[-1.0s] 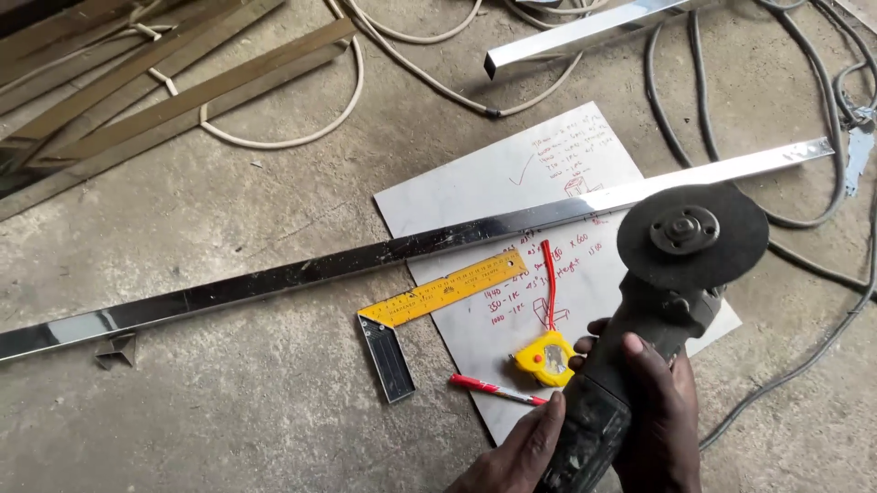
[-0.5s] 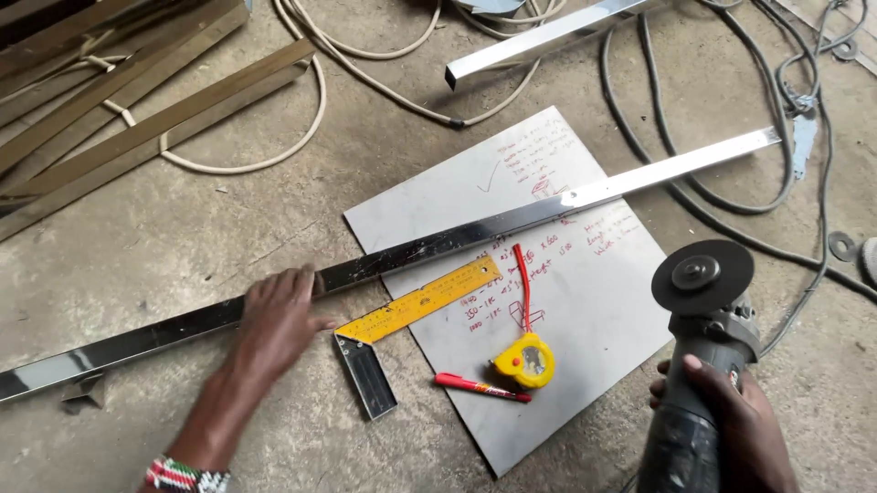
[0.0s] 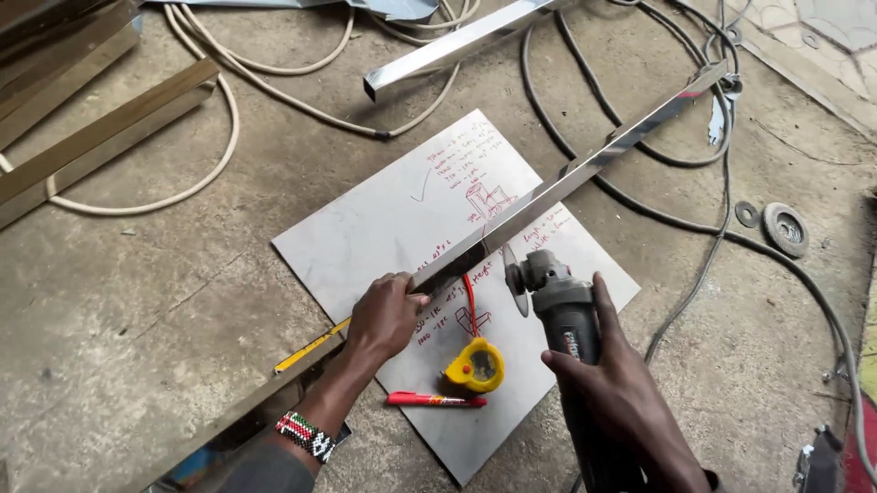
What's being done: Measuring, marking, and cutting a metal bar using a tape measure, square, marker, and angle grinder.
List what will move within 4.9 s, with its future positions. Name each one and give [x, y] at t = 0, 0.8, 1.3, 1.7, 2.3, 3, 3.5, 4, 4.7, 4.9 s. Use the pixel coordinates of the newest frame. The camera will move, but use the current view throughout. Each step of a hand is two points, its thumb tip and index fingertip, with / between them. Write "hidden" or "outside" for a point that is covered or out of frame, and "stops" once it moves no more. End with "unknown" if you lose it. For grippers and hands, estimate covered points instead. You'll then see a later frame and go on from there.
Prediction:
angle grinder: [565, 322] [540, 322] [536, 318] [535, 317] [526, 299] [528, 298] [528, 295] [527, 302] [523, 296] [523, 294]
shiny square steel tube: [449, 266] [465, 256] [461, 257] [459, 258] stops
left hand: [416, 299]/[410, 309] [425, 291]/[415, 280] [426, 292]/[412, 274] [426, 291]/[413, 276] [425, 294]/[418, 291] stops
right hand: [548, 357]/[600, 271] [522, 347]/[570, 273] [519, 341]/[567, 268] [520, 343]/[565, 266] [510, 331]/[556, 253] [508, 320]/[553, 242] [512, 328]/[558, 253] [511, 337]/[557, 260] [507, 330]/[554, 257] [507, 328]/[555, 256]

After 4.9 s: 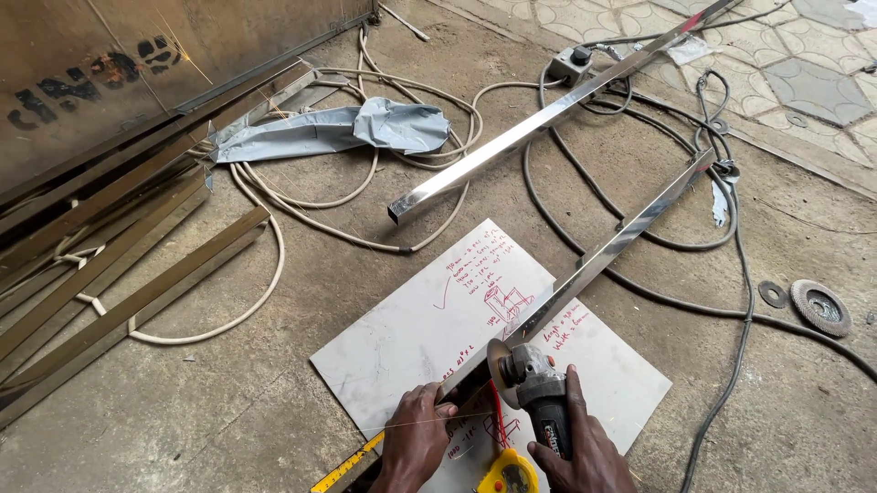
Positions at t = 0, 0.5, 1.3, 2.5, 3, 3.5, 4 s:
angle grinder: [544, 407] [552, 405] [665, 474] [666, 438] [651, 411] [671, 438] [661, 430]
shiny square steel tube: [474, 370] [475, 374] [566, 395] [570, 398] [571, 395] stops
left hand: [449, 408]/[443, 399] [441, 422]/[442, 404] [537, 468]/[519, 424] [547, 461]/[537, 428] [548, 465]/[537, 431] [554, 469]/[538, 438] [558, 468]/[536, 436]
right hand: [531, 444]/[571, 365] [538, 449]/[579, 362] outside/[646, 416] [627, 471]/[617, 393] [606, 448]/[589, 387] [681, 468]/[683, 429] [675, 460]/[686, 419]

